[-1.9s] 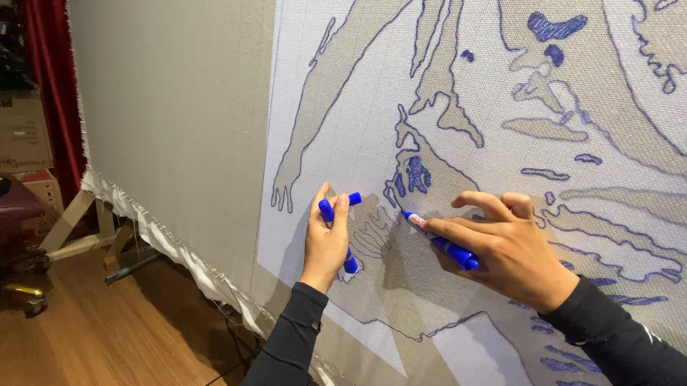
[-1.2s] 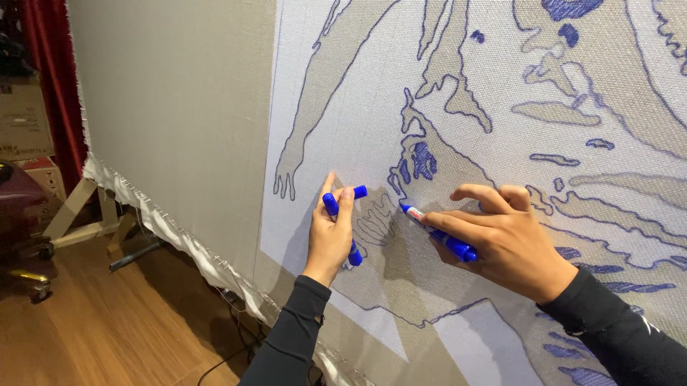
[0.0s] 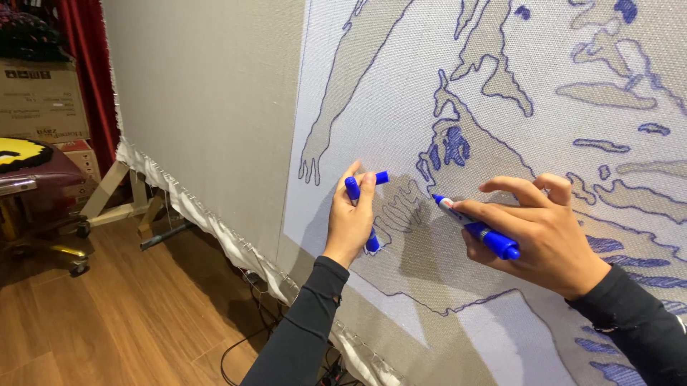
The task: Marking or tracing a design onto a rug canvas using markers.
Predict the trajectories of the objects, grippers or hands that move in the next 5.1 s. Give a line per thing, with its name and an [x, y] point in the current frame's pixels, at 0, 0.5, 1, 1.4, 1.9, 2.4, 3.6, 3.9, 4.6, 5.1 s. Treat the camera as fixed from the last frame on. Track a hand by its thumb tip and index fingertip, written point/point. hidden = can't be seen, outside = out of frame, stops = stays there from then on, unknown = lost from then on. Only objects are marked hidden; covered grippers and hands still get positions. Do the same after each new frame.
uncapped blue and white marker: [476, 227] [473, 223] [477, 226] [474, 224] [475, 226] [476, 228] [453, 216] [451, 220] [445, 220] [465, 231]
right hand: [465, 246]/[455, 206] [465, 241]/[455, 202] [466, 246]/[454, 206] [464, 245]/[452, 203] [464, 245]/[454, 207] [466, 248]/[452, 209] [451, 230]/[433, 196] [452, 235]/[430, 200] [447, 234]/[421, 199] [456, 244]/[445, 205]

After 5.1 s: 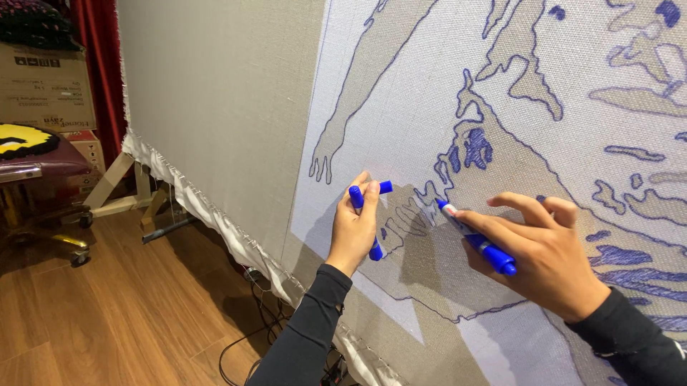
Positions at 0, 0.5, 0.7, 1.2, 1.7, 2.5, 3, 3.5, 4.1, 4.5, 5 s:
uncapped blue and white marker: [476, 238] [467, 241] [469, 241] [476, 246] [476, 253] [474, 254] [477, 265] [464, 253] [456, 245] [445, 236] [442, 241]
right hand: [465, 250]/[456, 210] [460, 251]/[448, 216] [463, 248]/[452, 213] [470, 254]/[460, 218] [470, 262]/[460, 227] [468, 271]/[457, 229] [473, 276]/[459, 239] [462, 268]/[448, 229] [454, 257]/[438, 220] [446, 246]/[430, 208] [442, 254]/[426, 218]

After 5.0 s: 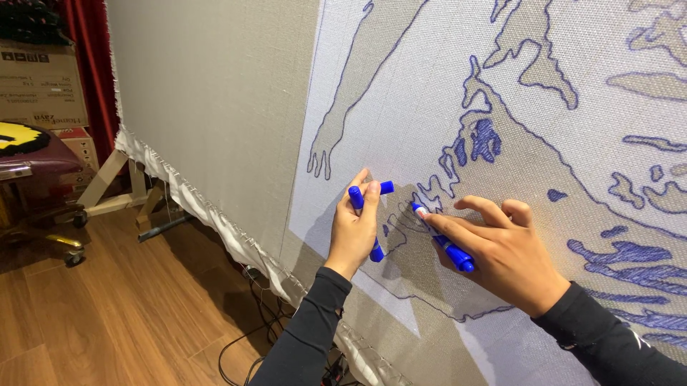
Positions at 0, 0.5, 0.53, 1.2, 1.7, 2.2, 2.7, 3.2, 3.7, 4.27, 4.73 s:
uncapped blue and white marker: [442, 238] [453, 250] [457, 252] [449, 256] [455, 261] [466, 275] [459, 270] [448, 261] [435, 252] [431, 255] [442, 267]
blue marker with loose cap: [366, 221] [366, 221] [367, 221] [367, 221] [366, 221] [366, 222] [365, 223] [357, 231] stops
left hand: [375, 186]/[382, 188] [376, 186]/[382, 189] [376, 187]/[382, 188] [377, 188]/[384, 186] [378, 188]/[384, 187] [377, 188]/[384, 188] [372, 189]/[383, 195] [363, 197]/[365, 191] [364, 199]/[357, 186] [365, 199]/[358, 186] [366, 198]/[368, 194]
right hand: [442, 252]/[425, 215] [446, 260]/[435, 223] [448, 261]/[439, 224] [444, 265]/[442, 228] [450, 269]/[444, 232] [459, 279]/[456, 250] [456, 276]/[452, 244] [445, 268]/[439, 232] [437, 261]/[426, 222] [431, 262]/[422, 223] [436, 271]/[434, 235]

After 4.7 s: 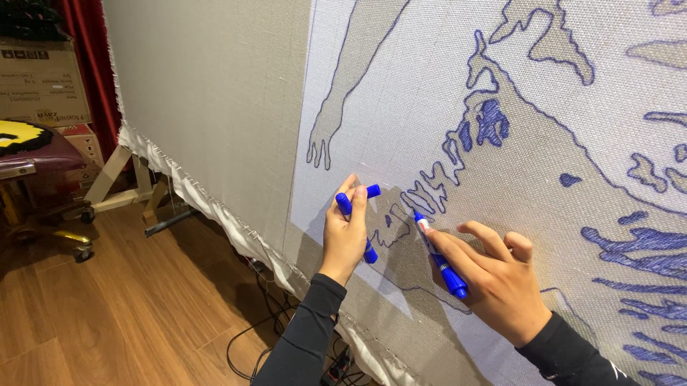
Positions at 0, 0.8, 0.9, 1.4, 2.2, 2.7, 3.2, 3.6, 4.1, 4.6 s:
uncapped blue and white marker: [440, 257] [460, 273] [458, 275] [441, 269] [424, 256] [414, 246] [412, 251] [467, 303] [566, 340] outside
blue marker with loose cap: [357, 225] [358, 227] [358, 228] [358, 227] [357, 226] [357, 226] [354, 229] [352, 242] [396, 238] [597, 247]
left hand: [362, 191]/[365, 186] [362, 193]/[372, 194] [363, 195]/[373, 195] [362, 192]/[372, 196] [362, 192]/[371, 192] [361, 191]/[369, 191] [357, 196]/[352, 181] [351, 209]/[349, 196] [404, 205]/[409, 201] [639, 234]/[622, 226]
right hand: [435, 261]/[430, 226] [453, 274]/[450, 241] [450, 279]/[448, 244] [436, 275]/[433, 239] [422, 263]/[414, 226] [412, 253]/[404, 217] [415, 259]/[404, 224] [456, 303]/[456, 273] [550, 340]/[558, 314] outside

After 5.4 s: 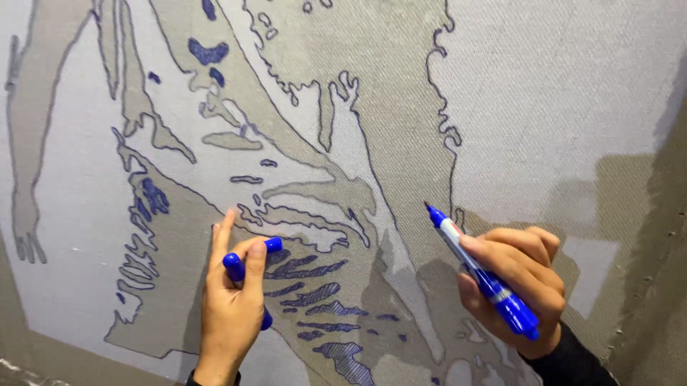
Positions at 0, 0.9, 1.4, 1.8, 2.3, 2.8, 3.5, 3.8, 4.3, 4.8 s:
uncapped blue and white marker: [481, 272] [439, 237] [442, 241] [443, 246] [443, 253] [449, 257] [450, 267] [444, 272] [452, 280] [455, 288]
blue marker with loose cap: [248, 281] [295, 286] [331, 289] [333, 288] [333, 288] [333, 288] [332, 285] [333, 285] [334, 283] [365, 319]
left hand: [261, 246]/[272, 243] [312, 270]/[313, 266] [351, 277]/[351, 270] [352, 278]/[351, 273] [352, 277]/[353, 274] [352, 278]/[352, 272] [352, 276]/[352, 270] [352, 276]/[352, 269] [352, 275]/[352, 268] [384, 314]/[375, 303]
right hand: [456, 272]/[473, 239] [423, 245]/[419, 220] [424, 250]/[423, 226] [427, 251]/[424, 232] [429, 260]/[426, 239] [434, 264]/[431, 244] [436, 272]/[431, 253] [431, 278]/[427, 257] [439, 288]/[434, 268] [443, 293]/[437, 275]

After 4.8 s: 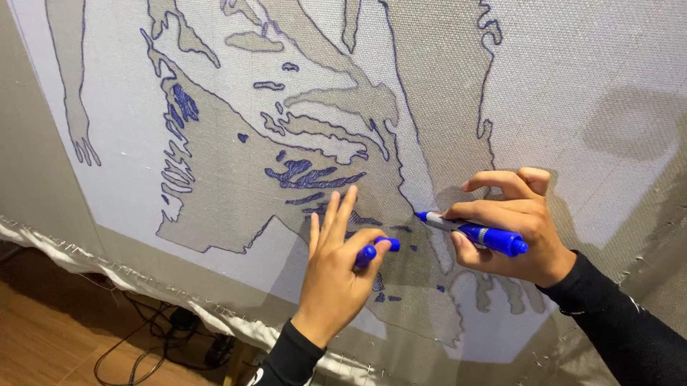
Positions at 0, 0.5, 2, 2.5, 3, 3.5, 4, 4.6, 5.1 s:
uncapped blue and white marker: [471, 232] [479, 245] [488, 292] [491, 302] [498, 302] [503, 298] [499, 293] [496, 283] [492, 276]
blue marker with loose cap: [370, 253] [368, 266] [367, 270] stops
left hand: [389, 250]/[384, 239] [385, 264]/[380, 256] [386, 266]/[380, 258] stops
right hand: [457, 236]/[452, 217] [465, 251]/[459, 232] [473, 293]/[470, 275] [477, 303]/[473, 285] [481, 303]/[481, 285] [488, 298]/[483, 279] [480, 291]/[481, 271] [476, 282]/[477, 263] [471, 274]/[473, 254]

